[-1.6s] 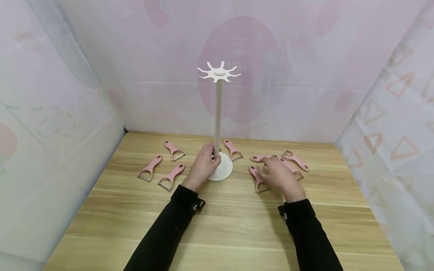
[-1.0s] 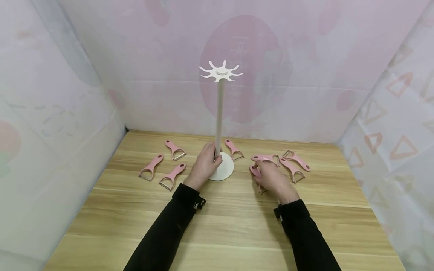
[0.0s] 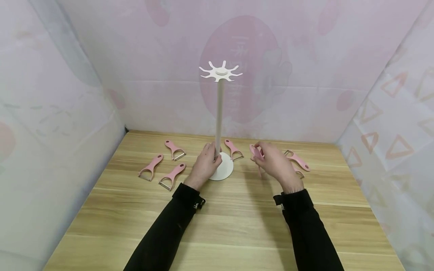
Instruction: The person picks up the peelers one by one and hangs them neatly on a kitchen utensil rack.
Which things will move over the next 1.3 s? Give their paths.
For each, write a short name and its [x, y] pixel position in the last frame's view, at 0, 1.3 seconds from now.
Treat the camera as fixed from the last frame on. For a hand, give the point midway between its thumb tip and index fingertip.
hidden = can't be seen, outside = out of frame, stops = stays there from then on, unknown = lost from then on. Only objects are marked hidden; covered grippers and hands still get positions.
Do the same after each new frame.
pink peeler: [258, 155] [259, 125]
right hand: [247, 153] [250, 123]

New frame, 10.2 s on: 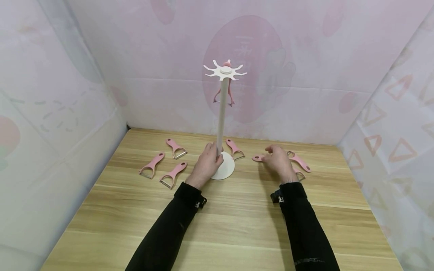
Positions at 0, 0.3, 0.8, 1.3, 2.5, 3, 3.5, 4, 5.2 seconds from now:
pink peeler: [262, 158] [262, 158] [261, 158] [261, 157] [259, 145] [258, 138] [258, 132] [258, 127] [260, 109]
right hand: [259, 153] [259, 156] [258, 157] [256, 157] [253, 144] [252, 138] [252, 133] [253, 128] [255, 110]

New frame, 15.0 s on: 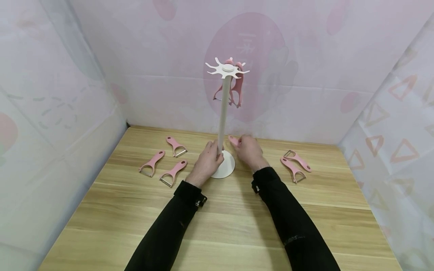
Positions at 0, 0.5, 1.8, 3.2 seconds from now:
pink peeler: [237, 142] [240, 136] [248, 120] [256, 106]
right hand: [229, 144] [234, 140] [243, 122] [250, 108]

